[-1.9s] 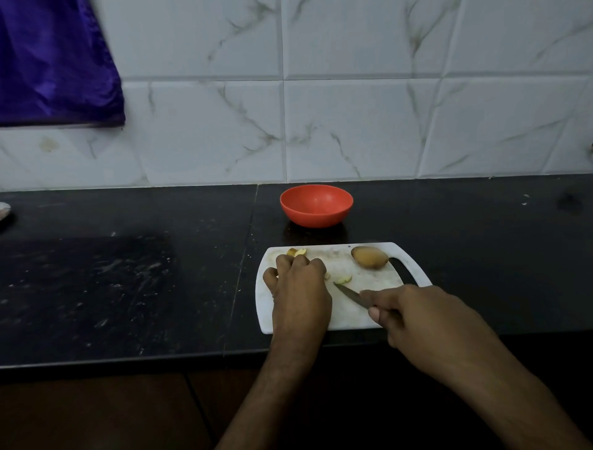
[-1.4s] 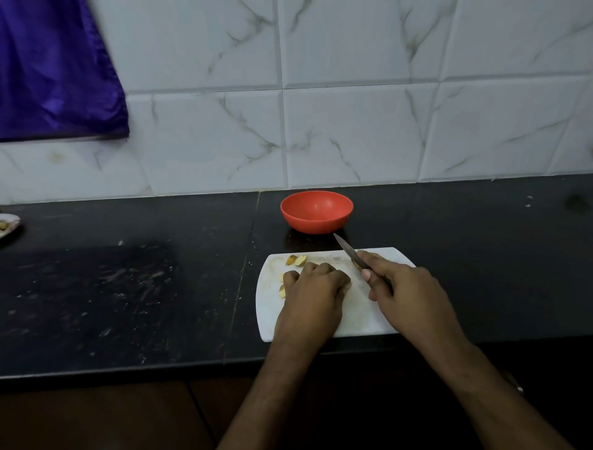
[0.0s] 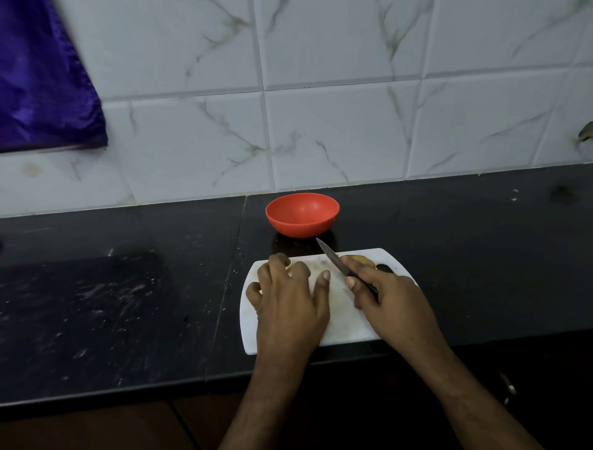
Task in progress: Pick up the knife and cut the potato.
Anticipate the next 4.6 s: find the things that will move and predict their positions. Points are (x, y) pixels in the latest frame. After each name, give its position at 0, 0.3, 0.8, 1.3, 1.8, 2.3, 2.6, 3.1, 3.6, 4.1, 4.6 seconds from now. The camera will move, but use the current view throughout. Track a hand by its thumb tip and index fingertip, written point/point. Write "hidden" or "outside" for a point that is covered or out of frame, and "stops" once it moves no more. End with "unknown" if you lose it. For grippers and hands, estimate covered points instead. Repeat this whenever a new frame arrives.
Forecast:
black-handled paring knife: (346, 270) (347, 271) (348, 271) (347, 268) (346, 270) (346, 269) (346, 270) (348, 269) (348, 277) (349, 298) (349, 298)
pale potato slice: (289, 265) (289, 265) (286, 266) (282, 266) (278, 266) (298, 270) (311, 273) (334, 277) (334, 292) stops
left hand: (323, 272)/(312, 277) (327, 283)/(316, 306) (299, 261)/(288, 252) (293, 265)/(302, 250) (271, 265)/(282, 253) (282, 256)/(286, 267) (283, 264)/(290, 262) (329, 275)/(335, 272) (330, 283)/(332, 286) stops
right hand: (350, 276)/(343, 253) (350, 277)/(343, 253) (353, 274)/(345, 252) (352, 274)/(345, 252) (352, 275)/(344, 252) (351, 275)/(345, 252) (351, 276)/(345, 252) (352, 274)/(345, 250) (352, 282)/(343, 257) (354, 301)/(339, 276) (360, 323)/(343, 288)

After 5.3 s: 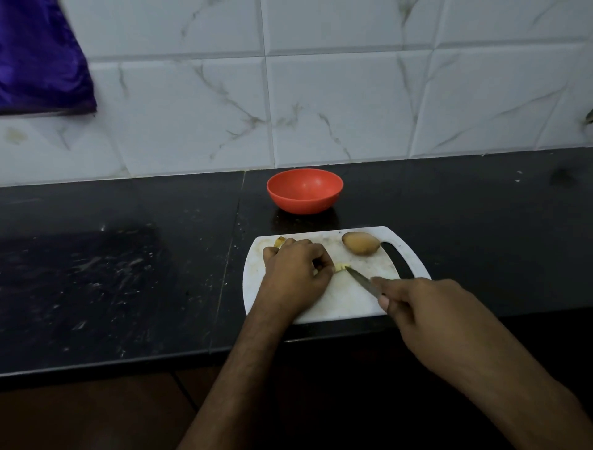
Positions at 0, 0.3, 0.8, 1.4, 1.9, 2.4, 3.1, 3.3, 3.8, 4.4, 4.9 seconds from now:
black-handled paring knife: (372, 289) (353, 277) (353, 285) (362, 242) (354, 241) (357, 242) (357, 241) (357, 241) (359, 242) (364, 247) (364, 274)
brown-skinned potato slice: hidden hidden hidden hidden hidden hidden (296, 250) (307, 231) (341, 269) stops
left hand: (331, 259)/(329, 264) (328, 260)/(329, 266) (322, 257)/(322, 263) (345, 270)/(354, 265) (306, 251)/(315, 242) (293, 238)/(297, 228) (298, 246)/(302, 249) (306, 228)/(310, 230) (339, 256)/(345, 260) (348, 258)/(341, 252) (339, 257)/(339, 255)
right hand: (379, 281)/(362, 263) (356, 274)/(342, 251) (369, 295)/(364, 288) (372, 251)/(359, 225) (366, 247)/(354, 224) (366, 244)/(355, 226) (365, 241)/(355, 222) (365, 241)/(353, 223) (367, 242)/(356, 223) (372, 253)/(363, 229) (371, 274)/(354, 248)

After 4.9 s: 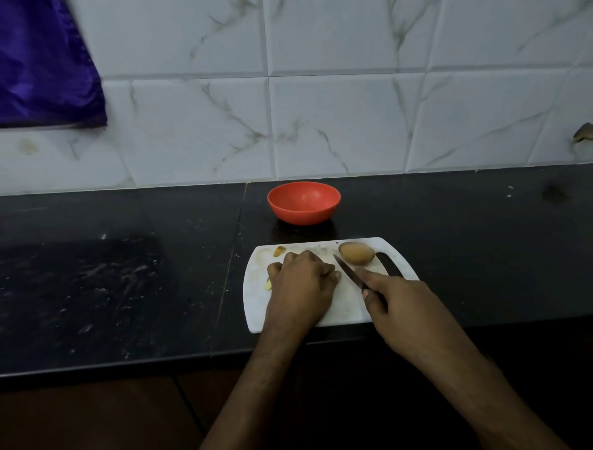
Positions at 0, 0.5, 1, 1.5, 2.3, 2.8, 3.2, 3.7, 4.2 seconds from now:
black-handled paring knife: (359, 282) (354, 289) (360, 289) (354, 286) (344, 282) (371, 291) (350, 252) (359, 254) (351, 289)
left hand: (336, 265)/(336, 264) (335, 268)/(332, 262) (335, 265)/(332, 265) (333, 269)/(329, 264) (330, 268)/(326, 268) (332, 269)/(327, 266) (321, 258)/(321, 246) (323, 270)/(334, 267) (319, 266)/(323, 266)
right hand: (365, 282)/(349, 258) (357, 288)/(349, 268) (364, 287)/(354, 266) (358, 279)/(346, 259) (349, 285)/(335, 270) (376, 291)/(361, 272) (360, 261)/(349, 241) (365, 262)/(355, 241) (355, 289)/(341, 271)

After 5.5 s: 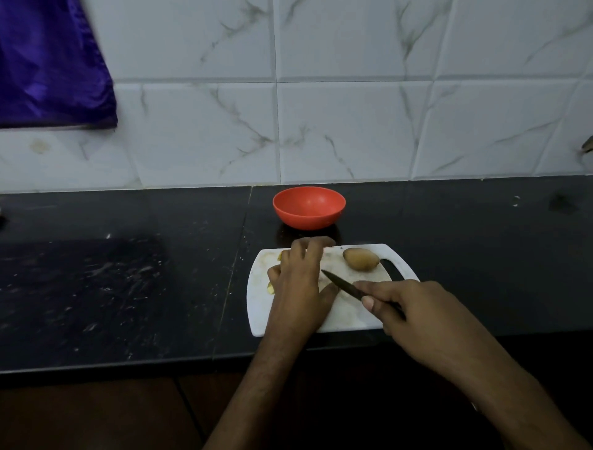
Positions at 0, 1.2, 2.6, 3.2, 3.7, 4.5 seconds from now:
black-handled paring knife: (356, 293) (359, 293) (354, 256) stops
small potato wedge: (282, 255) (282, 255) (282, 255) (282, 255) (302, 263) (340, 277)
left hand: (337, 281)/(336, 248) (342, 271)/(345, 271) (336, 271)/(340, 276) (324, 272)/(324, 279) (307, 251)/(310, 253) (344, 273)/(342, 268)
right hand: (363, 292)/(348, 273) (371, 304)/(358, 294) (361, 260)/(353, 244) stops

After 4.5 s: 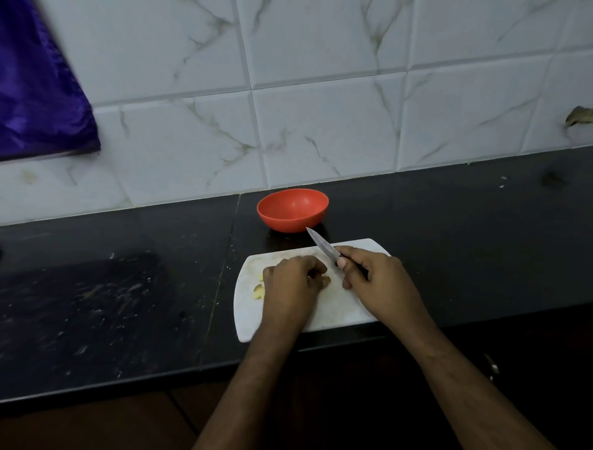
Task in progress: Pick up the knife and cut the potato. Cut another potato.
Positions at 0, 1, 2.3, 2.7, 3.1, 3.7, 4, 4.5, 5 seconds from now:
black-handled paring knife: (335, 256) (339, 294) (333, 258) (338, 258) (344, 253) (367, 242) (365, 243) (367, 242) (360, 248)
pile of diced potato: (260, 289) (260, 289) (260, 289) (284, 288) (274, 288) stops
left hand: (327, 273)/(325, 268) (313, 273)/(319, 271) (325, 273)/(329, 271) (279, 267)/(287, 264) (278, 261)/(294, 256) (358, 261)/(341, 246) (356, 263)/(338, 244) (347, 272)/(333, 241) (347, 270)/(335, 248)
right hand: (342, 257)/(333, 245) (343, 290)/(330, 277) (340, 262)/(331, 245) (346, 258)/(337, 245) (351, 256)/(342, 243) (371, 245)/(366, 232) (369, 246)/(365, 233) (367, 248)/(365, 232) (360, 253)/(358, 236)

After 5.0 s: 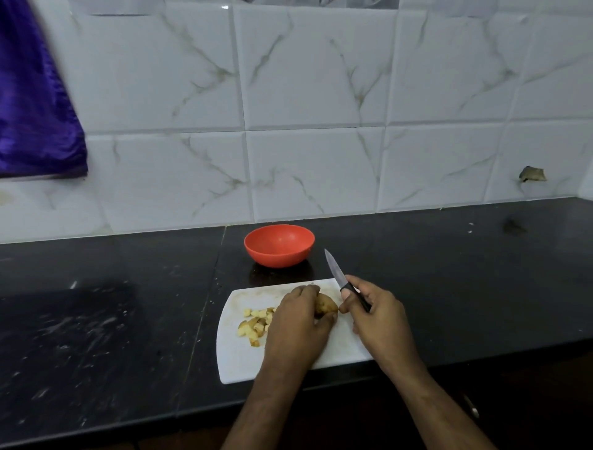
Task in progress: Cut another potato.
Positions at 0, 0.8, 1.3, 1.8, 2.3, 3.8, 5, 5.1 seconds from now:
black-handled paring knife: (346, 286) (343, 301) (347, 304) (345, 305) (343, 307) (351, 305) (340, 315) (340, 317)
right hand: (346, 291)/(344, 275) (347, 303)/(334, 284) (348, 306)/(353, 310) (347, 304)/(359, 321) (344, 308)/(356, 322) (356, 306)/(361, 319) (338, 318)/(348, 325) (341, 320)/(351, 330)

